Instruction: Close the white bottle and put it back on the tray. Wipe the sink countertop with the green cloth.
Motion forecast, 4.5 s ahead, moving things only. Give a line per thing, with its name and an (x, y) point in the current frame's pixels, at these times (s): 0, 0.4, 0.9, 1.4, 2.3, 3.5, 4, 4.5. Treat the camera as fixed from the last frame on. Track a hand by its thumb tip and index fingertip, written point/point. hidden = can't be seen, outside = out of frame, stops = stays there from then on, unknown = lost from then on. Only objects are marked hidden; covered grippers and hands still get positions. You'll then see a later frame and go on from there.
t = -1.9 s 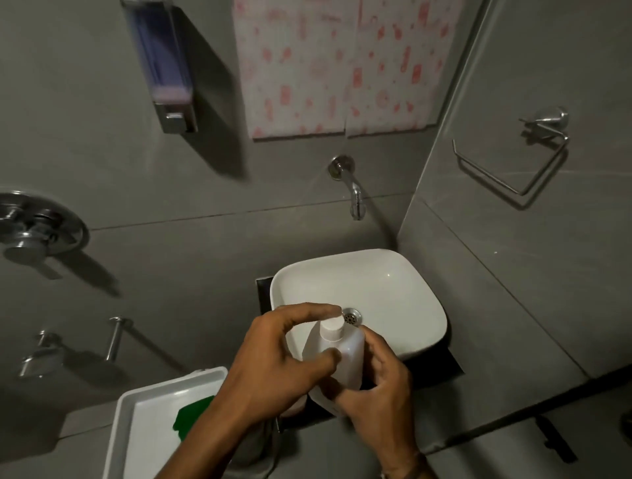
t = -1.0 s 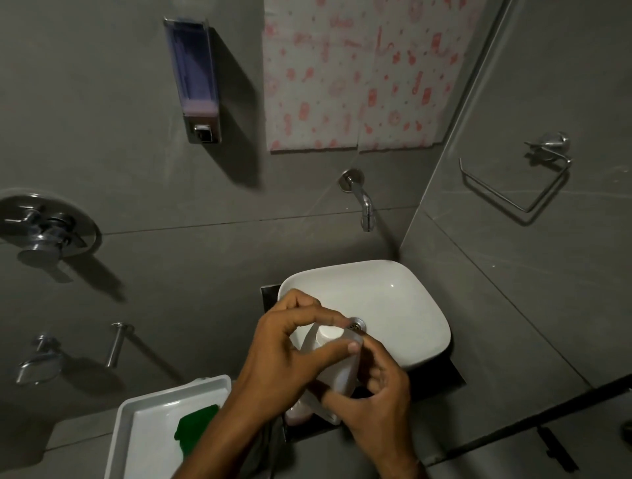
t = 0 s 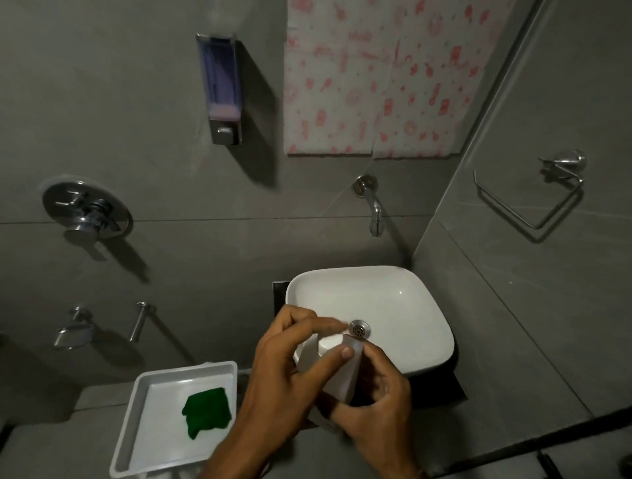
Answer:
white plastic bottle: (336, 380) (325, 394) (227, 417) (142, 418) (147, 424) stops
white bottle cap: (331, 344) (322, 360) (201, 386) (127, 405) (134, 414) stops
green cloth: (206, 411) (206, 411) (206, 411) (206, 411) (206, 411) (198, 406) (215, 468) outside
left hand: (345, 345)/(345, 322) (316, 356)/(327, 342) (218, 384)/(219, 352) (129, 434)/(127, 394) (138, 422)/(128, 398) (194, 478)/(177, 427) outside outside/(337, 467)
right hand: (310, 394)/(341, 333) (305, 424)/(325, 351) (203, 447)/(223, 370) (127, 442)/(138, 398) (148, 440)/(154, 405) (205, 415)/(192, 391) (220, 469)/(205, 470) outside

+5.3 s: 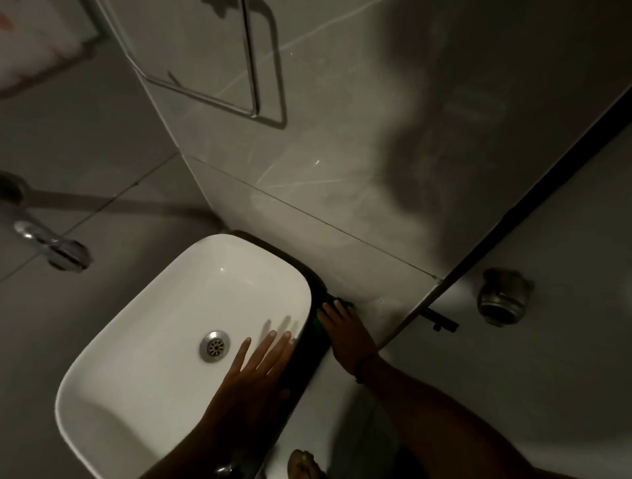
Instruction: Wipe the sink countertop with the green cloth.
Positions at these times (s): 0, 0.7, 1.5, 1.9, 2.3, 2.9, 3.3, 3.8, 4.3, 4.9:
green cloth: (327, 318) (326, 324) (257, 464) outside outside (299, 408) (317, 349) (323, 331) (334, 412) outside
left hand: (283, 389)/(285, 347) (279, 376)/(288, 342) (274, 379)/(287, 344) (275, 379)/(287, 344) (273, 380)/(286, 344) (277, 378)/(285, 344) (276, 378)/(286, 345) (274, 379)/(286, 345) (320, 454)/(298, 406) outside
right hand: (337, 334)/(320, 308) (320, 330)/(312, 311) (277, 467)/(249, 439) outside/(242, 468) outside/(242, 461) (314, 419)/(282, 399) (317, 366)/(301, 345) (326, 336)/(312, 314) (347, 404)/(315, 387) outside

